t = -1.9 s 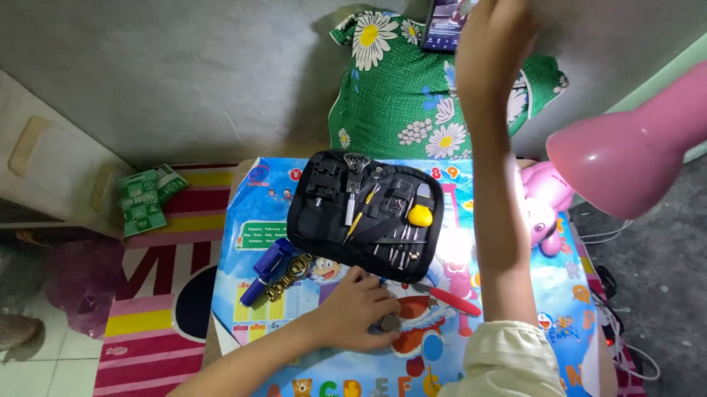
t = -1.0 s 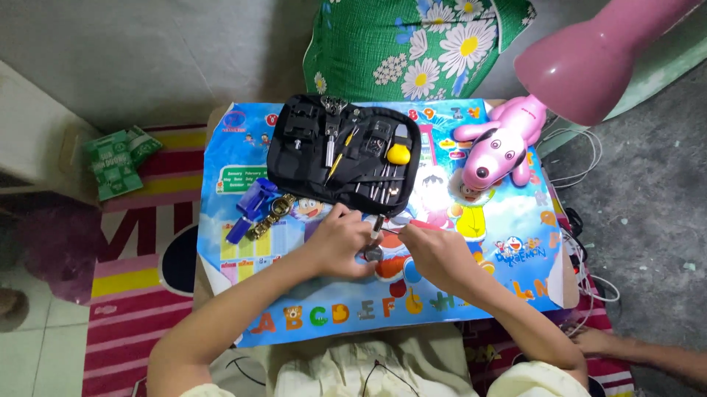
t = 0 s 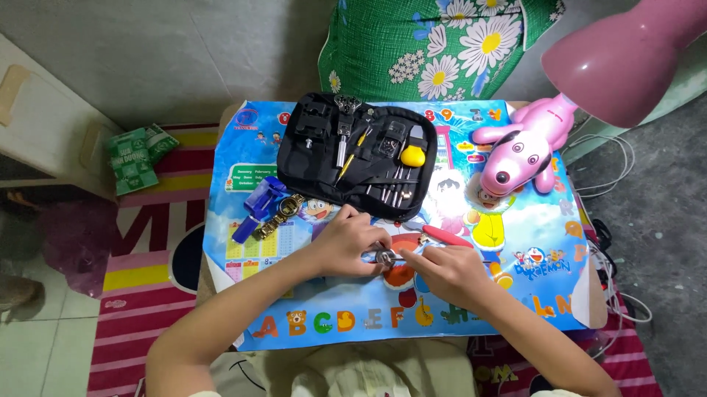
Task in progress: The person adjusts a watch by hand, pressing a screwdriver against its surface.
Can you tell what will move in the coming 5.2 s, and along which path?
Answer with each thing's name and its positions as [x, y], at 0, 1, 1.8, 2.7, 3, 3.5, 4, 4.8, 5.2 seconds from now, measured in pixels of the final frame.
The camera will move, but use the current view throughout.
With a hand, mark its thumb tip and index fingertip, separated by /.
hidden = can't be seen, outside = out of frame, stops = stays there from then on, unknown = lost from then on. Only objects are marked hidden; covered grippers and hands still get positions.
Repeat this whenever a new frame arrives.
small metal watch hammer tool: [395, 257] [397, 262] [396, 259] [399, 258] [400, 258] [400, 257] [413, 206] [386, 87] [368, 10]
right hand: [416, 262]/[405, 252] [422, 263]/[411, 258] [419, 262]/[419, 264] [415, 262]/[416, 260] [414, 261]/[413, 252] [415, 259]/[422, 264] [423, 211]/[427, 216] outside [378, 29]/[371, 33]

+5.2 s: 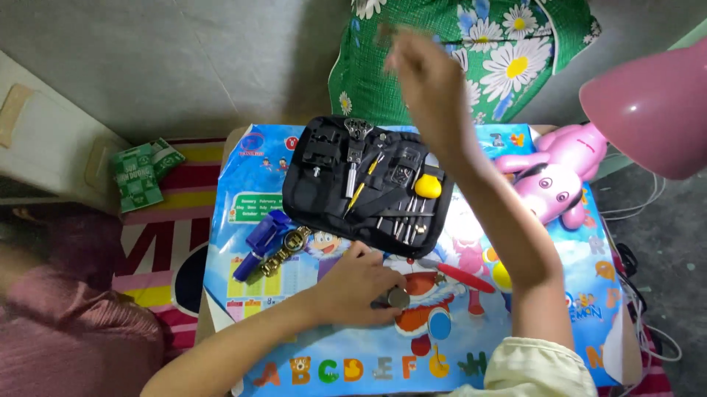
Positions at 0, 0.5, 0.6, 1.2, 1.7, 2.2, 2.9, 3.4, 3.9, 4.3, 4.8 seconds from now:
small metal watch hammer tool: [384, 35] [408, 291] [408, 289] [441, 177] [396, 103] [338, 10] outside outside [476, 11] [406, 104] [401, 304]
right hand: [395, 56]/[386, 60] [431, 295]/[417, 283] [430, 294]/[415, 282] [452, 194]/[444, 183] outside [367, 41]/[375, 60] outside outside [475, 27]/[474, 17] [419, 127]/[414, 125] [423, 304]/[420, 298]

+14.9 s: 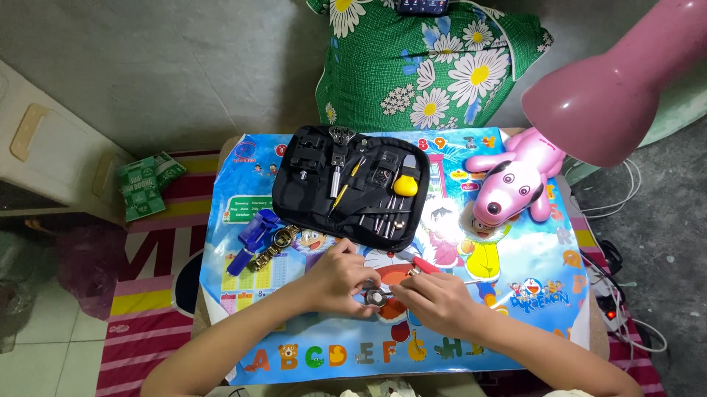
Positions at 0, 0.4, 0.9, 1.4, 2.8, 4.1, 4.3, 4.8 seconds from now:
left hand: [376, 307]/[375, 287] [380, 306]/[378, 285] [377, 303]/[379, 286] [379, 307]/[380, 288] [392, 249]/[400, 222] [369, 267]/[363, 277] [374, 318]/[351, 293] [377, 303]/[373, 282]

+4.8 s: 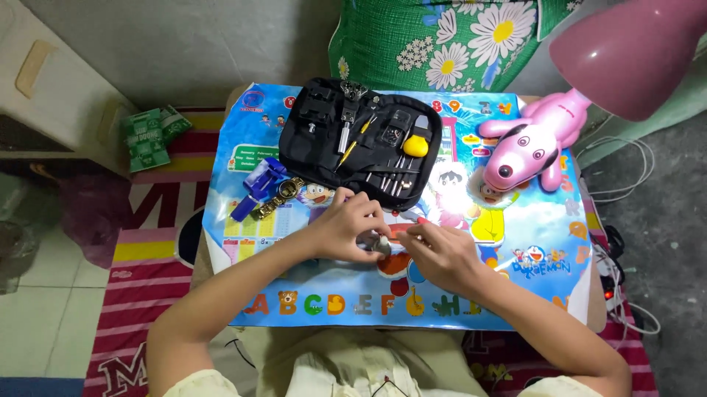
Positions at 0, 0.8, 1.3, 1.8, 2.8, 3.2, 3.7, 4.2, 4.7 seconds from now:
right hand: [406, 233]/[403, 238] [402, 247]/[398, 243] stops

